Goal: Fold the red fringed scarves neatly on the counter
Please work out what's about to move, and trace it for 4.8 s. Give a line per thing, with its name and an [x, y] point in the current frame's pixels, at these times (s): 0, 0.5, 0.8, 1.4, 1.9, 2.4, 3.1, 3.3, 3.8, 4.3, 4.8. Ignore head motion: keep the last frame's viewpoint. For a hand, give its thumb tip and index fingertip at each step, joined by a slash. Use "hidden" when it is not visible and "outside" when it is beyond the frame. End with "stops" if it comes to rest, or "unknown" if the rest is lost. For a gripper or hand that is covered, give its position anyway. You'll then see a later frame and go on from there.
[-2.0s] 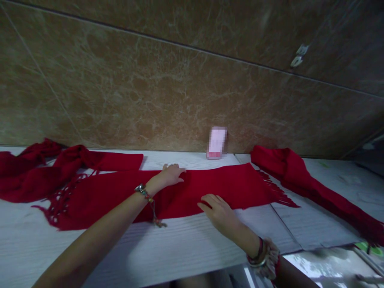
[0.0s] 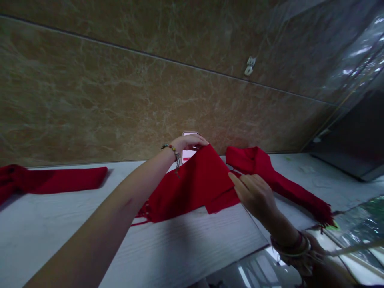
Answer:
red fringed scarf: [207, 178] [212, 189] [204, 186] [198, 185] [197, 191] [196, 192] [193, 189] [193, 189] [193, 191] [191, 193] [195, 195]
left hand: [207, 146]/[209, 148] [213, 169]/[212, 166] [203, 206]/[203, 184] [178, 202]/[197, 196] [188, 191]/[188, 179] [181, 196]/[180, 183] [183, 214]/[192, 205] [177, 206]/[188, 203] [176, 216]/[189, 211] [166, 200]/[173, 189] [160, 188]/[161, 187]
right hand: [236, 182]/[228, 176] [247, 195]/[235, 185] [245, 197]/[232, 185] [243, 192]/[231, 187] [222, 176]/[214, 171] [213, 176]/[210, 168] [220, 205]/[212, 196] [225, 203]/[212, 197] [229, 201]/[217, 200] [206, 179]/[201, 174] [192, 180]/[191, 172]

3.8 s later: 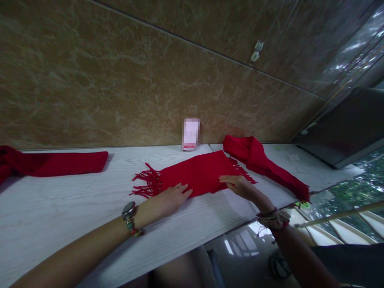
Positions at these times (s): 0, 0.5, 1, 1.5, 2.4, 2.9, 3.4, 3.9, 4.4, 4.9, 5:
left hand: [180, 196]/[192, 192] [170, 183]/[176, 173] [164, 172]/[164, 171] [164, 173]/[167, 170] [152, 172]/[158, 170] [111, 179]/[124, 181] [152, 177]/[159, 176] [148, 174]/[151, 175] [148, 174]/[152, 176] [160, 165]/[161, 167] [158, 162]/[159, 166]
right hand: [228, 183]/[217, 183] [207, 164]/[202, 159] [194, 166]/[192, 158] [181, 168]/[178, 160] [178, 173]/[175, 163] [178, 174]/[174, 166] [178, 173]/[172, 171] [170, 173]/[165, 170] [167, 174]/[163, 175] [164, 171]/[164, 172] [167, 167]/[167, 170]

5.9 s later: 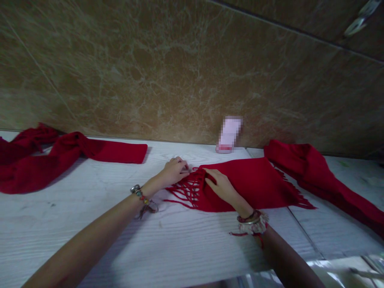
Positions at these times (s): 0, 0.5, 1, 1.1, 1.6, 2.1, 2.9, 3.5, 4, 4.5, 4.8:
left hand: [187, 172]/[187, 172] [182, 162]/[185, 162] [196, 165]/[198, 166] [198, 167]/[200, 167] [195, 168]/[199, 165] [196, 168]/[199, 163] [175, 179]/[180, 178] [170, 190]/[174, 189] [186, 199]/[191, 198] [171, 194]/[166, 196] [186, 209]/[189, 205]

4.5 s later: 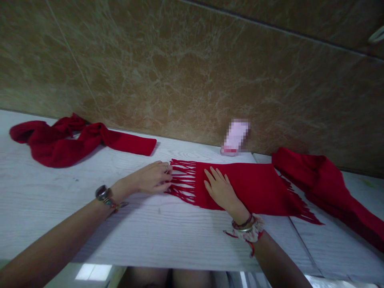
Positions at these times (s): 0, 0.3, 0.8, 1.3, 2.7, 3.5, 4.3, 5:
left hand: [172, 185]/[168, 187] [184, 201]/[188, 198] [175, 187]/[176, 187] [168, 185]/[163, 190] [169, 190]/[173, 197] [184, 171]/[194, 174] [180, 168]/[188, 164] [194, 162]/[195, 161]

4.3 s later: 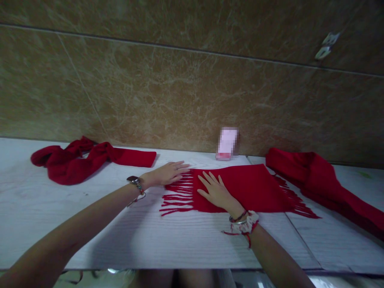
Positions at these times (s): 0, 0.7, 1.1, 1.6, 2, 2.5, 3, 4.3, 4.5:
red fringed scarf: [236, 189] [233, 188] [234, 188] [235, 187] [248, 182] [255, 188] [254, 186] [184, 178] [184, 178]
left hand: [178, 176]/[186, 172] [192, 170]/[192, 169] [194, 171]/[195, 172] [195, 169]/[196, 169] [226, 145]/[229, 144] [258, 163]/[253, 159] [242, 187]/[240, 170] [170, 163]/[170, 153] [169, 163]/[170, 153]
right hand: [197, 190]/[198, 176] [198, 213]/[195, 202] [201, 207]/[194, 205] [201, 202]/[198, 200] [250, 186]/[241, 183] [289, 200]/[278, 189] [279, 203]/[266, 188] [196, 176]/[191, 171] unknown

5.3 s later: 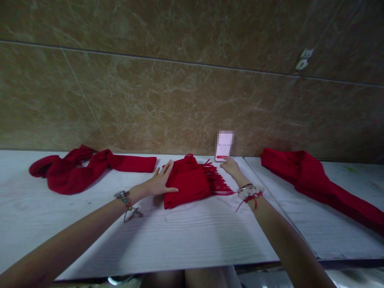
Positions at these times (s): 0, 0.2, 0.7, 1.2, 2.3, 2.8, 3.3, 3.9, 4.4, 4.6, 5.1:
red fringed scarf: [188, 182] [186, 183] [187, 182] [186, 182] [186, 180] [186, 181] [186, 184] [180, 182] [169, 192] [171, 192] [173, 191]
left hand: [178, 190]/[173, 161] [179, 188]/[173, 158] [179, 189]/[173, 159] [194, 180]/[191, 166] [176, 198]/[187, 186] [191, 200]/[194, 183] [191, 167]/[189, 160] [182, 163]/[182, 163] [162, 172]/[162, 167] [161, 174]/[162, 169] [159, 176]/[162, 171]
right hand: [221, 163]/[216, 157] [207, 166]/[204, 153] [204, 153]/[200, 148] [201, 174]/[196, 167] [207, 187]/[201, 186] [212, 192]/[204, 185] [214, 169]/[207, 164] [215, 173]/[209, 168] [225, 176]/[219, 170] [227, 176]/[221, 169] [214, 187]/[210, 177]

